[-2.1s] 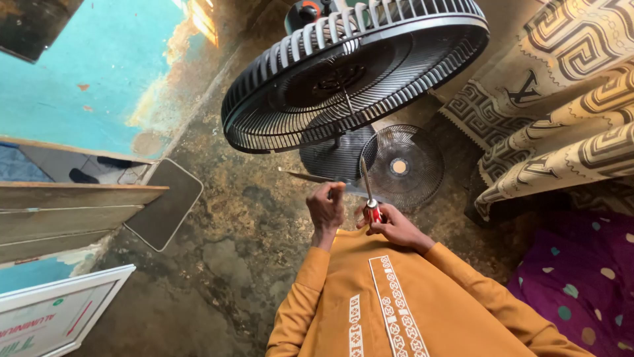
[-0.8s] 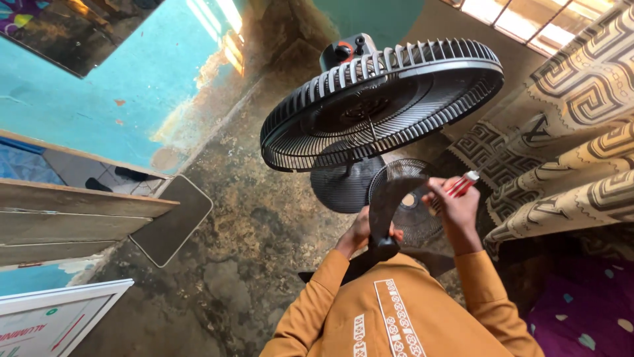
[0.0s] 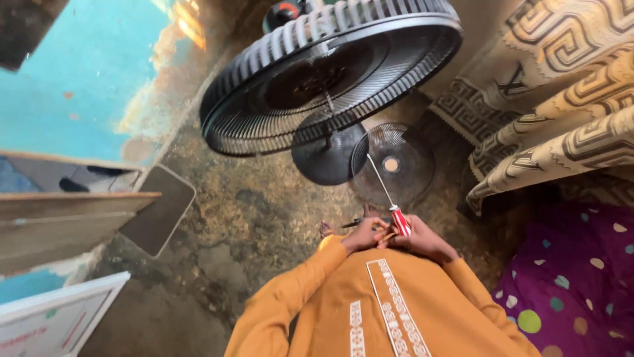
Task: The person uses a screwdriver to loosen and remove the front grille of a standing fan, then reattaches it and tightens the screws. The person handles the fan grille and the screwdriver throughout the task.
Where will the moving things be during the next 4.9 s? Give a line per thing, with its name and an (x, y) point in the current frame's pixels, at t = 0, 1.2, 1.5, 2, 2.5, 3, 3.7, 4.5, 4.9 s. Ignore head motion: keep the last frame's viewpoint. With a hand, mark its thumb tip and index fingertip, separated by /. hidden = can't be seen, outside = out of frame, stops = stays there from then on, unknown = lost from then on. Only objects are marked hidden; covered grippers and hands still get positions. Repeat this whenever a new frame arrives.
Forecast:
red-handled screwdriver: (393, 206) (392, 180) (383, 158) (378, 153) (377, 150) (378, 148) (375, 151) (372, 143) (372, 141)
black three-blade fan propeller: (355, 224) (336, 254) stops
small black blade cap: hidden (328, 197) (338, 163) (343, 146) (349, 140) (347, 144) (345, 146) hidden hidden
left hand: (390, 236)/(390, 233) (325, 177)/(327, 174) (330, 149)/(334, 144) (333, 124)/(347, 127) (336, 118)/(346, 131) (334, 119)/(344, 134) (332, 125)/(343, 133) (377, 144)/(380, 141) (381, 145)/(383, 150)
right hand: (395, 246)/(398, 238) (400, 197)/(389, 191) (386, 178)/(384, 166) (383, 171)/(379, 162) (379, 168)/(378, 158) (395, 157)/(384, 164) (396, 166)/(373, 161) (378, 174)/(389, 152) (380, 177)/(391, 162)

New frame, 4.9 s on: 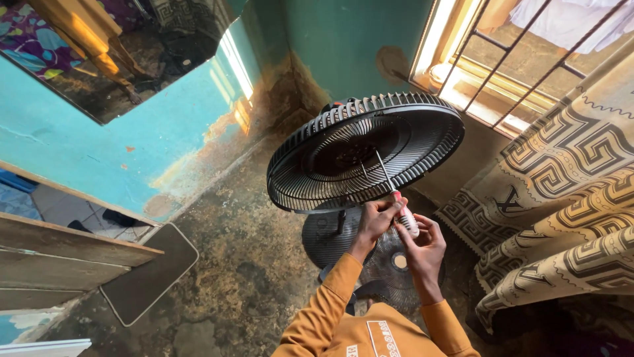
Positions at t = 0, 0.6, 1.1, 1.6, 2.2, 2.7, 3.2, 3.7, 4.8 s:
left hand: (403, 202)/(404, 208) (400, 207)/(403, 207) (404, 206)/(404, 205) (406, 211)/(403, 208) (409, 213)/(409, 212) (409, 211)/(408, 211) stops
right hand: (401, 228)/(412, 217) (398, 235)/(412, 220) (408, 239)/(424, 216) (417, 231)/(424, 219) (408, 239)/(426, 220) (411, 236)/(420, 226) (411, 239)/(425, 224) (410, 242)/(424, 222) (434, 232)/(424, 223)

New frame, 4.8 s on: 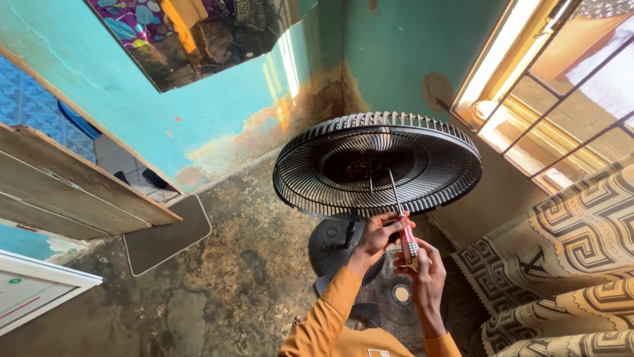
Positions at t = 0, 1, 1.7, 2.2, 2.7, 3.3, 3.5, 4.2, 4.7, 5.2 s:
small black blade cap: hidden (390, 191) (385, 181) stops
left hand: (403, 220)/(408, 215) (382, 169)/(391, 173) (380, 162)/(383, 165) (381, 162)/(383, 165) (382, 161)/(384, 163) (382, 162)/(385, 166) (384, 162)/(385, 166) (386, 160)/(387, 162) (386, 162)/(389, 170) (386, 163)/(387, 171)
right hand: (421, 249)/(414, 239) (408, 250)/(416, 231) (405, 247)/(415, 231) (406, 247)/(399, 245) (402, 245)/(414, 233) (391, 247)/(404, 233) (405, 244)/(401, 234) (413, 241)/(397, 239) (411, 245)/(402, 235) (406, 246)/(403, 233)

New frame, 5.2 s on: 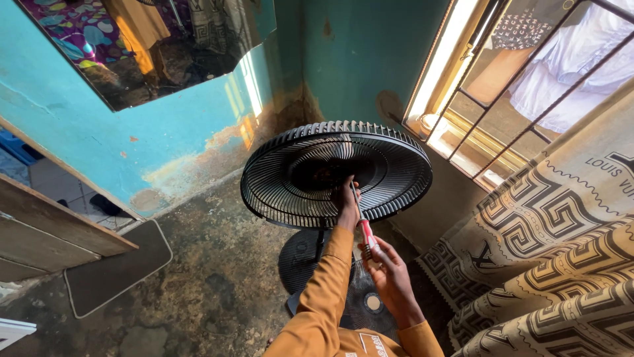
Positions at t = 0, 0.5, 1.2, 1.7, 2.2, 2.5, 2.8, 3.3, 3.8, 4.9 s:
red-handled screwdriver: (365, 222) (374, 235) (356, 236) (349, 227) (348, 229) (349, 230) (349, 231) (349, 233) (346, 230) (345, 225)
small black blade cap: (354, 190) (355, 195) (326, 245) (311, 251) (319, 248) (318, 243) (321, 244) (334, 238) hidden hidden
left hand: (352, 175)/(353, 183) (349, 182)/(355, 186) (322, 226)/(325, 237) (311, 237)/(325, 232) (320, 237)/(327, 229) (318, 221)/(323, 232) (328, 217)/(336, 228) (342, 214)/(350, 220) (347, 214)/(353, 225) (342, 194)/(349, 206)
right hand: (377, 250)/(373, 239) (386, 258)/(385, 253) (363, 251)/(359, 243) (355, 241)/(352, 231) (352, 245)/(352, 235) (351, 244)/(352, 235) (352, 246)/(353, 237) (349, 246)/(351, 237) (358, 247)/(345, 245) (353, 238)/(342, 244)

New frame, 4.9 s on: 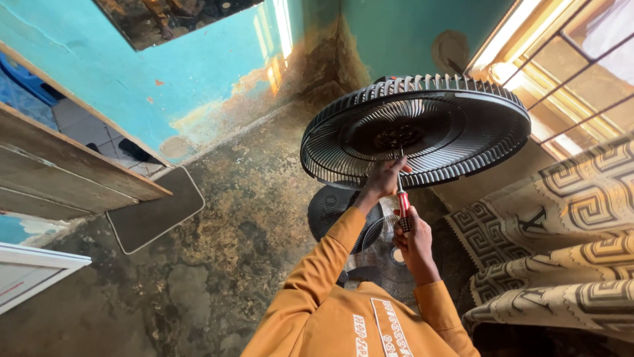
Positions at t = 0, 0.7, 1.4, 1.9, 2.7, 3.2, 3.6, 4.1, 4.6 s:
left hand: (401, 159)/(406, 172) (399, 173)/(398, 190) (405, 193)/(391, 211) (403, 197)/(394, 212) (402, 194)/(402, 211) (402, 195)/(396, 213) (406, 198)/(394, 212) (397, 193)/(397, 209) (396, 190)/(405, 202)
right hand: (413, 209)/(399, 215) (415, 219)/(411, 211) (396, 223)/(411, 209) (394, 223)/(407, 217) (418, 222)/(408, 221) (423, 225)/(416, 219) (403, 226)/(411, 215) (400, 227)/(407, 223) (403, 226)/(396, 221)

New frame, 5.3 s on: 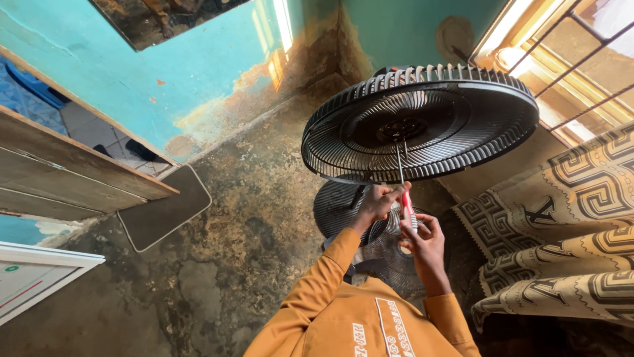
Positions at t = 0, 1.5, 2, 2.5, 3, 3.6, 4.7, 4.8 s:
red-handled screwdriver: (405, 192) (400, 192) (408, 192) (403, 195) (399, 208) (399, 236) (400, 200) (400, 199)
small black blade cap: hidden hidden (384, 173) (385, 167) (382, 176) (345, 198) (358, 207) (360, 205)
left hand: (404, 189)/(395, 206) (399, 189)/(405, 201) (388, 148)/(389, 154) (393, 145)/(388, 150) (388, 151)/(392, 163) (343, 179)/(341, 189) (363, 176)/(377, 184) (364, 174)/(378, 180)
right hand: (405, 225)/(413, 216) (414, 220)/(405, 216) (421, 217)/(424, 215) (398, 225)/(411, 210) (395, 240)/(408, 219) (401, 271)/(407, 242) (407, 217)/(404, 203) (406, 216)/(403, 204)

